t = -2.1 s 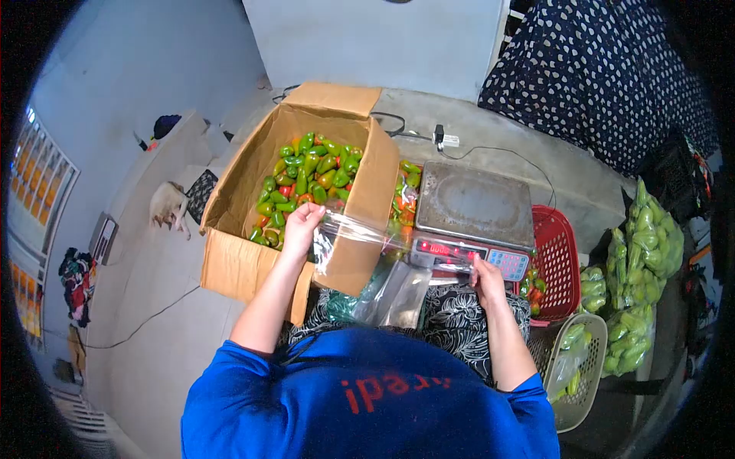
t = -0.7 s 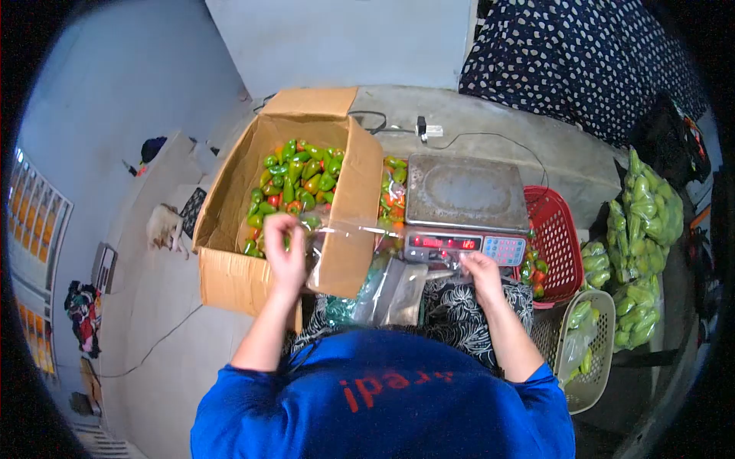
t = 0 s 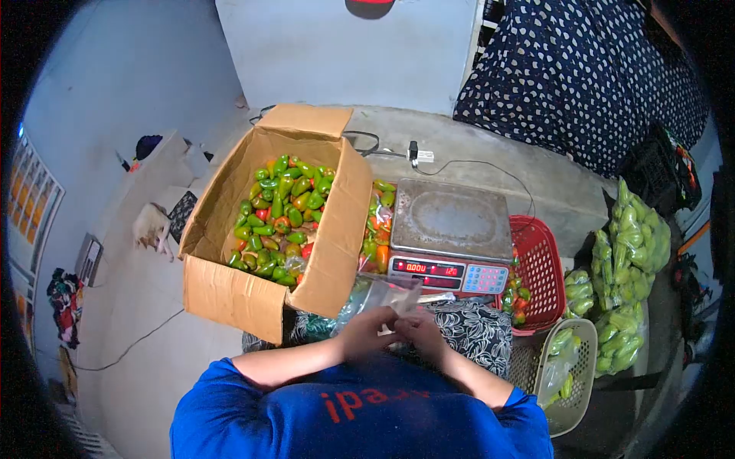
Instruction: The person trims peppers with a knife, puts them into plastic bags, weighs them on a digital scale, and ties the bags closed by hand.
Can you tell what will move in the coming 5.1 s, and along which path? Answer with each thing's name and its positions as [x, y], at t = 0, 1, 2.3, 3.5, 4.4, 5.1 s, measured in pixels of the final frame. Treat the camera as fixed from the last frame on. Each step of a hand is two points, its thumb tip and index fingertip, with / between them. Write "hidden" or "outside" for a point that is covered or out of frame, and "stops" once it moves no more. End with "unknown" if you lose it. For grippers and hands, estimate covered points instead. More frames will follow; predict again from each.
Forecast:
clear plastic bag: [396, 301] [385, 311] [373, 297] [374, 274] [380, 290] [382, 307]
left hand: [399, 338]/[397, 324] [377, 297]/[381, 296] [367, 296]/[379, 262] [298, 177]/[289, 169] [379, 290]/[375, 287] [391, 309]/[381, 293]
right hand: [393, 326]/[391, 331] [416, 302]/[411, 292] [409, 303]/[393, 296] [412, 282]/[399, 264] [395, 285]/[384, 254] [394, 299]/[393, 275]

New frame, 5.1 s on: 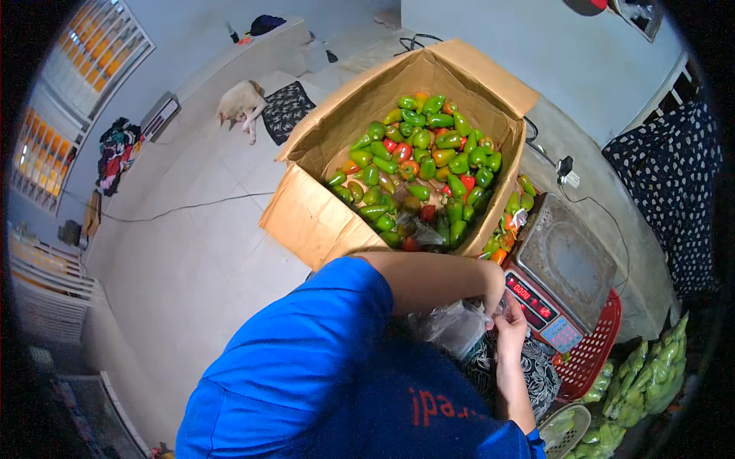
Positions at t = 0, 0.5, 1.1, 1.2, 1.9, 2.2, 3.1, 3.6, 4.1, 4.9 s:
clear plastic bag: [477, 318] [479, 314] [503, 293] [503, 293] [504, 292] [514, 295] [612, 300] [586, 272] [575, 281] [575, 281]
olive-green pepper with orange patch: hidden hidden [485, 303] [485, 303] hidden hidden [588, 320] [586, 295] [559, 286] [589, 302]
green pepper: hidden hidden hidden hidden hidden [474, 157] [573, 295] [579, 276] stops
red and green pepper: hidden hidden hidden hidden hidden [468, 179] [585, 278] [575, 265] stops
left hand: [485, 325]/[480, 300] [478, 310]/[484, 298] [533, 186]/[537, 190] [493, 124]/[495, 126] [440, 188]/[443, 163] [486, 154]/[494, 159] [617, 284]/[642, 259] [533, 235]/[540, 225] [528, 247]/[533, 238] [527, 246]/[530, 238]
right hand: [495, 319]/[506, 293] [500, 318]/[515, 286] [521, 320]/[535, 287] [516, 320]/[531, 289] [517, 317]/[532, 285] [525, 317]/[546, 285] [641, 306]/[666, 271] [619, 281]/[633, 262] [622, 309]/[644, 304] [461, 306]/[460, 300]

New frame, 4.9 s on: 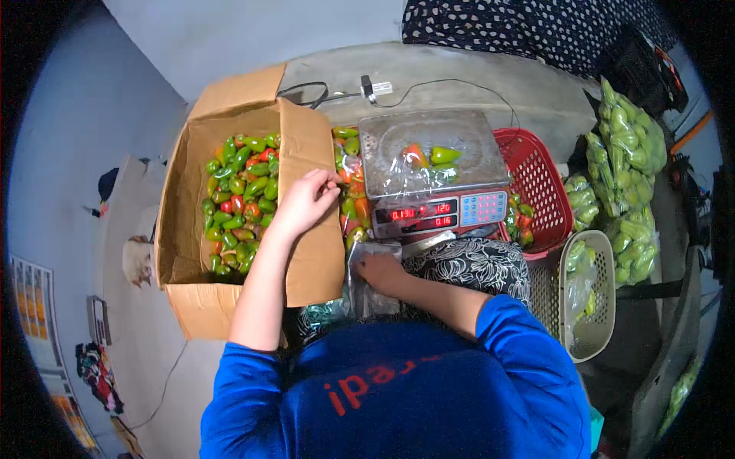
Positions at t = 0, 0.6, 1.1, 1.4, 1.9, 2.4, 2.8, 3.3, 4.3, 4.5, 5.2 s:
clear plastic bag: [423, 166] [423, 166] [423, 166] [423, 166] [423, 166] [423, 166] [420, 171] [422, 169] [424, 258] [435, 226] [443, 328]
olive-green pepper with orange patch: [458, 168] [492, 157] [486, 166] [484, 166] [486, 165] [486, 165] [474, 160] [502, 180] [422, 329] [415, 277] [424, 357]
green pepper: [444, 155] [444, 155] [444, 155] [444, 155] [444, 155] [444, 155] [444, 155] [444, 155] [419, 260] [426, 218] [443, 337]
red and green pepper: [416, 156] [416, 156] [416, 156] [416, 156] [416, 156] [416, 156] [416, 156] [416, 156] hidden hidden [423, 323]
left hand: [335, 191]/[335, 182] [337, 192]/[338, 184] [337, 192]/[337, 184] [336, 193]/[337, 186] [337, 193]/[338, 185] [338, 194]/[339, 186] [407, 242]/[412, 223] [391, 186]/[399, 170] [390, 273]/[424, 209] [390, 260]/[418, 189] [371, 363]/[412, 273]
right hand: [366, 270]/[363, 265] [492, 164]/[506, 156] [495, 167]/[499, 168] [496, 164]/[501, 164] [515, 159]/[515, 160] [500, 164]/[507, 161] [475, 173]/[485, 151] [492, 204]/[516, 169] [471, 308]/[461, 275] [521, 263]/[520, 249] [471, 326]/[398, 303]

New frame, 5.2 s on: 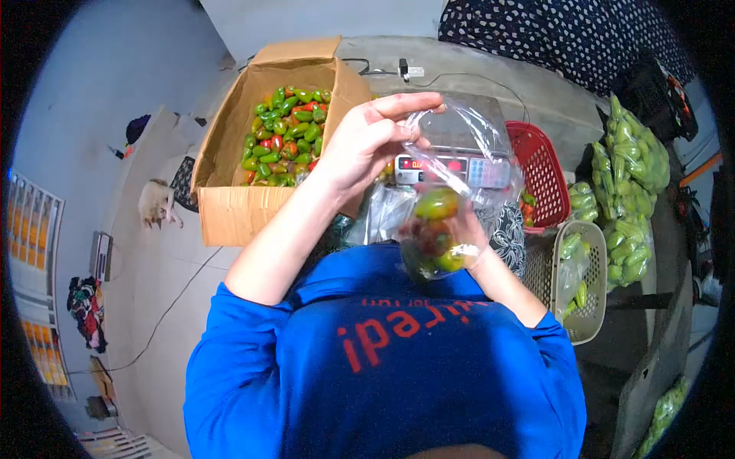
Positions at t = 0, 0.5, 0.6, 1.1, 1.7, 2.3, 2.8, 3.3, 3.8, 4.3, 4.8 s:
clear plastic bag: [450, 195] [467, 224] [465, 219] [461, 215] [429, 216] [423, 211] [425, 215] [421, 219] [403, 219] [415, 211] [419, 187]
olive-green pepper with orange patch: [436, 205] [447, 207] [449, 207] [456, 208] [411, 218] [410, 221] [418, 226] [419, 221] [407, 221] [405, 184] [428, 180]
green pepper: [446, 260] [449, 254] [450, 253] [453, 248] [430, 258] [417, 256] [422, 256] [427, 257] [400, 270] hidden hidden
red and green pepper: [430, 241] [432, 233] [432, 231] [434, 224] [448, 260] [445, 266] [436, 267] [445, 259] [431, 266] hidden hidden
left hand: [411, 134]/[434, 101] [498, 173]/[520, 129] [520, 188]/[545, 142] [428, 249]/[441, 216] [412, 231]/[412, 201] [403, 232]/[406, 201] [405, 220]/[410, 194] [399, 250]/[405, 226] [389, 245]/[396, 232] [400, 238]/[408, 210] [424, 184]/[422, 191]
right hand: [472, 199]/[415, 193] [441, 253]/[430, 208] [429, 225]/[428, 188] [473, 189]/[454, 192] [426, 245]/[414, 206] [422, 261]/[400, 223] [413, 258]/[399, 223] [436, 254]/[412, 230] [413, 263]/[400, 237] [419, 257]/[412, 218] [421, 227]/[418, 209]

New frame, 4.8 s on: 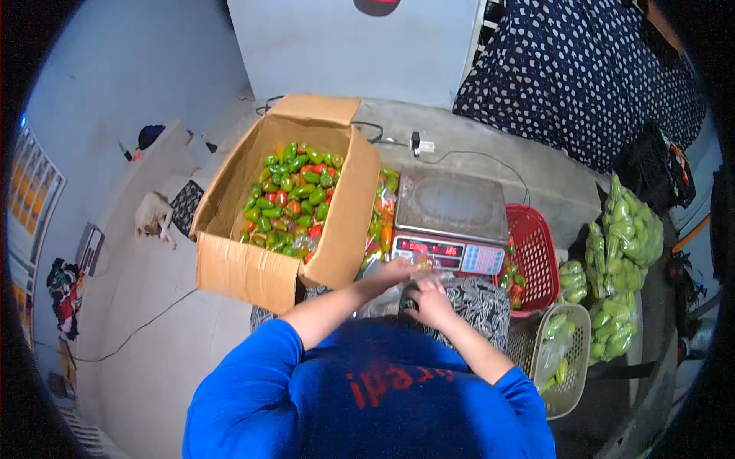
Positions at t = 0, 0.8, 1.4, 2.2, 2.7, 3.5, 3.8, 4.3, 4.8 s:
clear plastic bag: [413, 273] [395, 279] [406, 261] [423, 294] [410, 298] [399, 310] [405, 310] [411, 304] [410, 305]
olive-green pepper with orange patch: [423, 263] [414, 268] [446, 217] [443, 224] stops
green pepper: hidden hidden hidden [428, 273] [416, 275] [383, 293] [386, 295] [398, 285] [398, 287]
red and green pepper: hidden hidden hidden hidden [387, 287] [377, 308] [381, 312] [393, 304] [390, 307]
left hand: [419, 270]/[415, 274] [400, 271]/[403, 264] [404, 240]/[420, 227] [443, 340]/[465, 322] [441, 344]/[468, 324] [441, 335]/[459, 309] [378, 300]/[381, 290] [387, 290]/[390, 281] [392, 279]/[395, 286]
right hand: [410, 310]/[409, 293] [418, 276]/[413, 255] [452, 212]/[451, 214] [407, 290]/[408, 280] [405, 307]/[407, 293] [393, 314]/[385, 297] [393, 312]/[384, 301] [406, 292]/[406, 278] [399, 295]/[403, 283]

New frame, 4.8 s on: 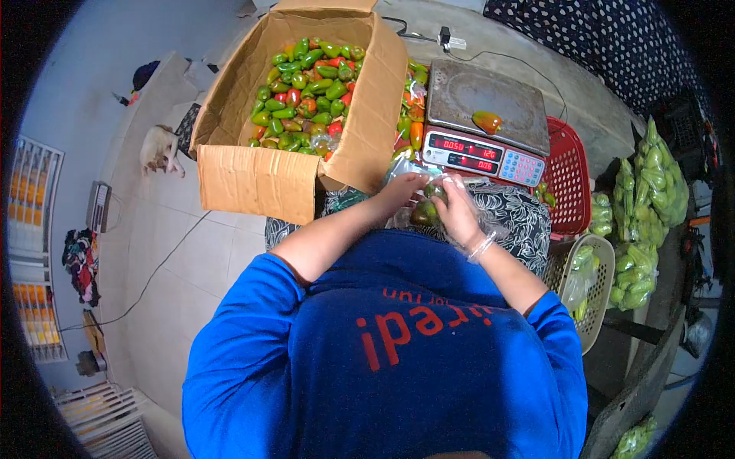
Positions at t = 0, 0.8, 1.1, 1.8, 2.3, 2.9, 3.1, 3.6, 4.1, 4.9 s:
clear plastic bag: [448, 211] [448, 205] [456, 211] [444, 198] [486, 195] [443, 173] [422, 197] [427, 160] [578, 199] [475, 214]
olive-green pepper with orange patch: [487, 120] [487, 120] [487, 120] [487, 120] [487, 120] [485, 141] [460, 158] [415, 166] [436, 186] [467, 218]
green pepper: [434, 189] [430, 175] [433, 173] [442, 168] hidden hidden hidden [407, 193] [420, 212] [439, 242]
red and green pepper: [425, 212] [426, 197] [427, 194] [429, 184] [424, 185] [414, 187] [404, 198] [405, 172] [431, 206] [469, 261]
left hand: [427, 179]/[430, 188] [418, 174]/[414, 154] [452, 203]/[452, 177] [477, 253]/[482, 249] [464, 171]/[494, 164] [452, 150]/[473, 123] [456, 171]/[474, 138] [413, 121]/[430, 85] [555, 225]/[588, 185] [455, 208]/[465, 219]
right hand: [437, 199]/[442, 185] [429, 215]/[433, 186] [434, 216]/[430, 197] [435, 218]/[428, 204] [541, 94]/[541, 75] [493, 147]/[498, 132] [454, 168]/[464, 141] [483, 144]/[484, 138] [452, 206]/[471, 150] [487, 193]/[457, 189]

